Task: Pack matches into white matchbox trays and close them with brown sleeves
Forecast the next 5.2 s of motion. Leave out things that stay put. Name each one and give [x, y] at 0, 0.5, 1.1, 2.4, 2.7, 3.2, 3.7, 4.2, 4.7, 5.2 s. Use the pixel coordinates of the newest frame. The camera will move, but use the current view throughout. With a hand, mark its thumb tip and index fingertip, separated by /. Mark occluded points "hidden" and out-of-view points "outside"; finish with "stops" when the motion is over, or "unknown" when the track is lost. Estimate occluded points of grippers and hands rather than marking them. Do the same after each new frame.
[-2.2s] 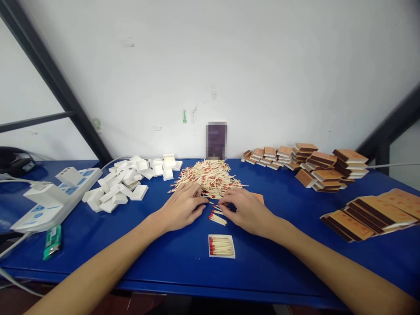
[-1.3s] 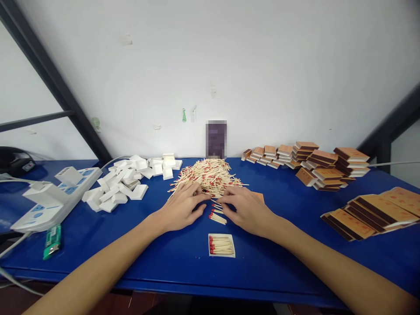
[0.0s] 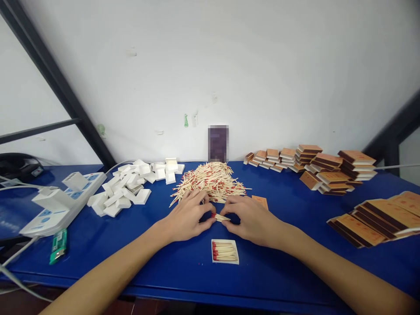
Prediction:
white matchbox tray: [225, 251] [225, 251] [225, 251] [225, 251] [225, 251] [223, 251] [223, 253] [225, 255] [218, 236] [219, 235]
small bunch of red-tipped matches: [222, 218] [219, 218] [219, 217] [220, 236] [222, 250] [223, 250] [221, 253] hidden hidden hidden
single red-tipped match: hidden hidden hidden [215, 219] [215, 219] [215, 219] [215, 219] [213, 221] [205, 212] hidden
left hand: [215, 219]/[214, 215] [216, 220]/[214, 219] [214, 218]/[212, 218] [210, 221]/[213, 219] [215, 228]/[213, 220] [209, 230]/[213, 218] [217, 244]/[215, 221] [205, 220]/[207, 222] [201, 212]/[198, 216] [214, 229]/[213, 232]
right hand: [223, 220]/[222, 220] [222, 219]/[218, 219] [221, 217]/[218, 222] [230, 236]/[226, 243] [235, 253]/[233, 260] [233, 252]/[239, 262] [230, 251]/[236, 261] [235, 263]/[226, 247] [229, 247]/[232, 237] [229, 250]/[239, 234]

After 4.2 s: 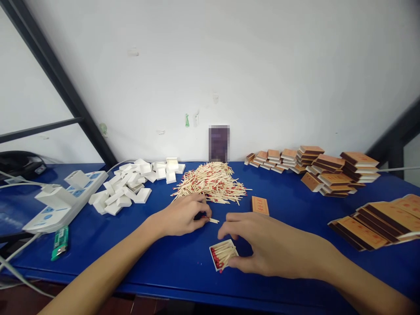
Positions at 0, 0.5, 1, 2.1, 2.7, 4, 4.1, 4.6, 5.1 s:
white matchbox tray: [224, 255] [218, 236] [218, 235] [217, 236] [220, 235] [223, 236] stops
single red-tipped match: [213, 220] [205, 212] hidden hidden hidden hidden hidden hidden hidden
left hand: [205, 220]/[206, 222] [201, 212]/[198, 216] [214, 229]/[213, 231] [215, 246]/[212, 230] [218, 247]/[211, 234] [204, 206]/[211, 201] [204, 207]/[211, 203] [204, 207]/[211, 200] [205, 209]/[210, 206]
right hand: [234, 263]/[226, 247] [228, 247]/[231, 238] [228, 250]/[239, 234] [227, 235]/[229, 239] [228, 234]/[230, 238] [226, 208]/[225, 213] [226, 208]/[222, 209] [226, 210]/[226, 214] [229, 213]/[228, 216]

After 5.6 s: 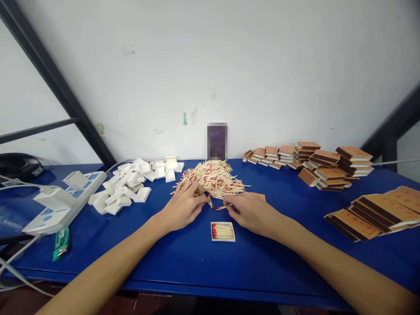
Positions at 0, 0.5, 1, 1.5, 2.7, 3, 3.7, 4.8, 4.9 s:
small bunch of red-tipped matches: [219, 208] [218, 210] [219, 211] [224, 209] [225, 220] [223, 220] [212, 214] stops
left hand: [203, 203]/[210, 202] [207, 211]/[216, 212] [212, 213]/[212, 212] [212, 211]/[213, 212] [203, 204]/[211, 207] [207, 208]/[207, 210] [202, 200]/[203, 203] [206, 218]/[209, 219] [206, 218]/[210, 219]
right hand: [232, 206]/[230, 212] [227, 207]/[217, 210] [227, 208]/[221, 210] [228, 209]/[232, 212] [234, 217]/[234, 221] [232, 220]/[232, 224] [218, 211]/[217, 214] [220, 215]/[218, 218] [220, 215]/[218, 218]

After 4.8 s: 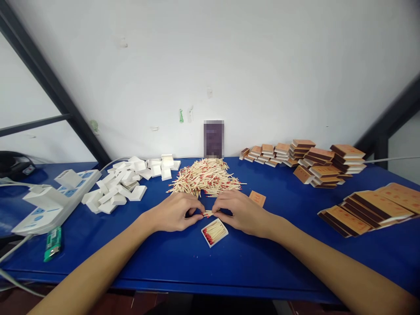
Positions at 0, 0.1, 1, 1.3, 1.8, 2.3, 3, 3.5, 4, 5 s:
left hand: [201, 216]/[204, 217] [202, 216]/[205, 217] [206, 213]/[208, 214] [203, 202]/[204, 205] [199, 191]/[198, 191] [201, 201]/[204, 201] [207, 204]/[213, 203] [214, 250]/[206, 226] [202, 245]/[202, 227] [204, 211]/[203, 212]
right hand: [215, 213]/[214, 216] [215, 213]/[213, 216] [223, 210]/[215, 212] [223, 210]/[216, 212] [221, 216]/[218, 218] [217, 212]/[218, 215] [217, 200]/[211, 200] [211, 210]/[208, 209] [213, 214]/[210, 210] [212, 211]/[214, 215]

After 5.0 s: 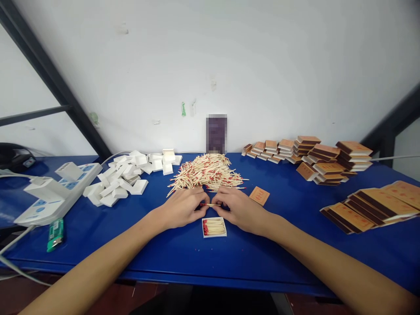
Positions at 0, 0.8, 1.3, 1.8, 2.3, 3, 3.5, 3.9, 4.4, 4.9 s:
white matchbox tray: [214, 227] [214, 227] [214, 226] [215, 226] [214, 226] [214, 225] [216, 224] [216, 223] [217, 217] hidden
brown matchbox sleeve: [259, 196] [259, 196] [259, 196] [259, 196] [259, 196] [259, 196] [257, 199] [238, 224] [238, 222] [220, 221]
small bunch of red-tipped matches: [211, 206] [215, 223] [213, 221] [213, 221] [213, 221] hidden hidden hidden hidden hidden
left hand: [206, 206]/[204, 206] [212, 245]/[202, 220] [199, 215]/[193, 220] [203, 215]/[200, 221] [206, 218]/[201, 222] [209, 237]/[205, 218] [210, 235]/[207, 219] [211, 234]/[209, 218] [214, 227]/[214, 215] [217, 239]/[221, 204]
right hand: [214, 205]/[215, 210] [222, 225]/[223, 229] [224, 223]/[222, 226] [224, 221]/[225, 225] [224, 223]/[226, 226] [222, 214]/[226, 219] [270, 203]/[253, 200] [245, 231]/[229, 219] [241, 232]/[230, 216] [224, 230]/[212, 220]

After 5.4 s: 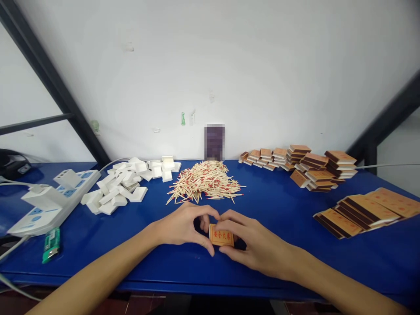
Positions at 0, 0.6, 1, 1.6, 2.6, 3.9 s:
brown matchbox sleeve: [222, 236] [339, 220] [332, 221] [339, 220] stops
white matchbox tray: hidden hidden hidden [161, 173] [216, 235] [216, 237]
brown matchbox sleeve: hidden hidden hidden hidden [255, 170] [260, 193]
left hand: [217, 257]/[221, 222] [217, 234]/[216, 234] [212, 225]/[210, 228] [168, 181]/[166, 181] [208, 235]/[210, 240] [200, 207]/[204, 207]
right hand: [225, 249]/[215, 237] [342, 228]/[340, 217] [327, 225]/[324, 215] [240, 176]/[240, 178] [257, 180]/[252, 177] [221, 206]/[218, 205]

